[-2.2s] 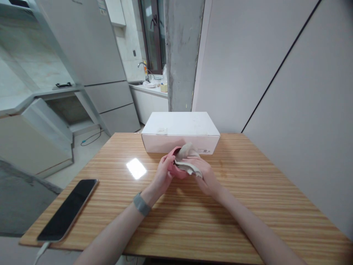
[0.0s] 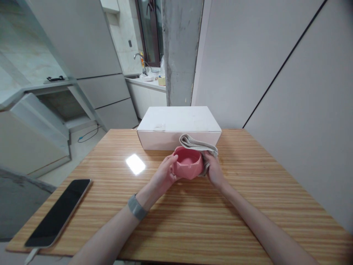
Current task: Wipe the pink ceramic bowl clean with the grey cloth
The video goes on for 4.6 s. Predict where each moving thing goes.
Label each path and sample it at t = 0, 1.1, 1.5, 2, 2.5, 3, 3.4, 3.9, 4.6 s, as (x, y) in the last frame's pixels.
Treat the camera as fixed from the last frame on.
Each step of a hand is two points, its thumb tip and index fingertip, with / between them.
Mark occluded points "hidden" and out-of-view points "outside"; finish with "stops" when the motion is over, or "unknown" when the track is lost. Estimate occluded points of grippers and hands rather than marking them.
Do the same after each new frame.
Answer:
pink ceramic bowl: (188, 163) (184, 163) (187, 166) (188, 171) (180, 160) (182, 163) (187, 171) (180, 162) (188, 166)
grey cloth: (201, 149) (199, 153) (199, 152) (194, 152) (198, 152) (197, 152) (193, 151) (196, 152) (200, 148)
left hand: (179, 156)/(181, 151) (175, 154)/(177, 148) (175, 152)/(183, 152) (177, 156)/(188, 159) (173, 153)/(179, 148) (175, 154)/(181, 151) (178, 155)/(188, 160) (174, 154)/(180, 148) (178, 160)/(185, 155)
right hand: (203, 150)/(197, 148) (201, 151)/(192, 146) (201, 151)/(192, 144) (198, 151)/(189, 147) (199, 150)/(191, 145) (198, 150)/(189, 144) (196, 152)/(187, 148) (197, 152)/(189, 146) (204, 151)/(196, 149)

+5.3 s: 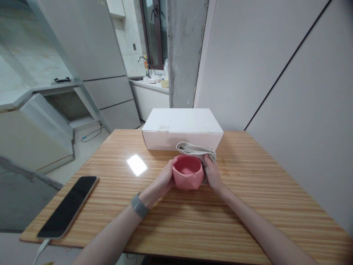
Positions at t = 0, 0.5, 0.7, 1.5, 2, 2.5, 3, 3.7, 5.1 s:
pink ceramic bowl: (188, 172) (186, 171) (184, 167) (185, 165) (189, 162) (184, 161) (184, 163) (184, 164) (190, 160)
grey cloth: (199, 152) (200, 153) (202, 155) (202, 155) (205, 153) (204, 155) (204, 155) (203, 155) (208, 156)
left hand: (178, 159)/(185, 158) (177, 158)/(182, 156) (175, 157)/(179, 154) (176, 157)/(179, 154) (179, 159)/(177, 155) (179, 163)/(173, 153) (173, 157)/(181, 154) (172, 155)/(185, 155) (177, 158)/(184, 157)

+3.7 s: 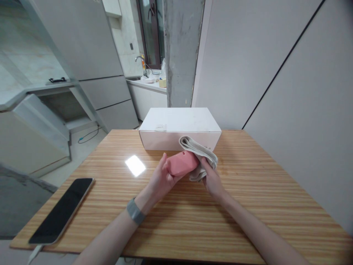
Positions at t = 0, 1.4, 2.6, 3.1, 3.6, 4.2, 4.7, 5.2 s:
pink ceramic bowl: (183, 163) (188, 159) (190, 161) (184, 164) (187, 162) (185, 163) (185, 162) (188, 164)
left hand: (170, 155)/(183, 155) (175, 158)/(182, 157) (178, 161)/(177, 150) (176, 162)/(176, 150) (175, 159)/(174, 149) (178, 163)/(179, 152) (174, 157)/(175, 149) (176, 160)/(183, 156)
right hand: (202, 156)/(197, 152) (207, 149)/(199, 148) (206, 150)/(198, 148) (201, 154)/(192, 151) (203, 155)/(197, 150) (201, 155)/(194, 150) (203, 153)/(196, 149) (203, 151)/(191, 149)

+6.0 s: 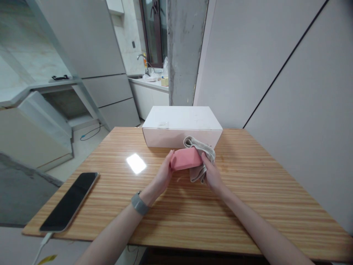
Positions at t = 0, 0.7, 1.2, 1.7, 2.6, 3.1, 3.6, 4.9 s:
pink ceramic bowl: (186, 159) (186, 158) (188, 161) (186, 160) (187, 161) (195, 164) (187, 164) (178, 157)
left hand: (175, 151)/(183, 151) (179, 155)/(182, 150) (179, 157)/(175, 145) (177, 152)/(176, 149) (180, 155)/(179, 150) (185, 160)/(184, 152) (176, 153)/(181, 153) (167, 148)/(187, 155)

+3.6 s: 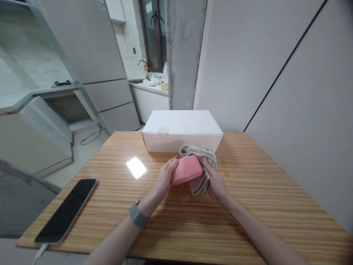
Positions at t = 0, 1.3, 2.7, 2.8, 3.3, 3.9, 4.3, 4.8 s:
pink ceramic bowl: (187, 169) (178, 163) (185, 168) (184, 167) (189, 164) (186, 166) (188, 167) (184, 165)
left hand: (176, 159)/(181, 158) (167, 154)/(187, 160) (179, 164)/(183, 160) (178, 164)/(180, 159) (178, 162)/(176, 156) (187, 174)/(177, 153) (183, 168)/(177, 151) (187, 171)/(175, 151)

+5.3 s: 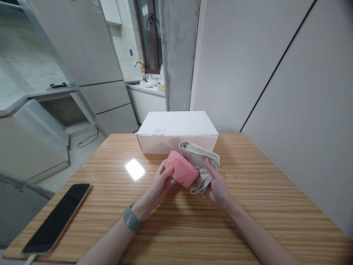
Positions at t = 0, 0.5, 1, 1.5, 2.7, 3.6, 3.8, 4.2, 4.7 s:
left hand: (173, 165)/(177, 160) (179, 170)/(170, 155) (180, 171)/(176, 160) (171, 163)/(171, 155) (165, 159)/(178, 161) (193, 188)/(175, 156) (190, 183)/(173, 155) (192, 185)/(173, 155) (188, 180)/(172, 156)

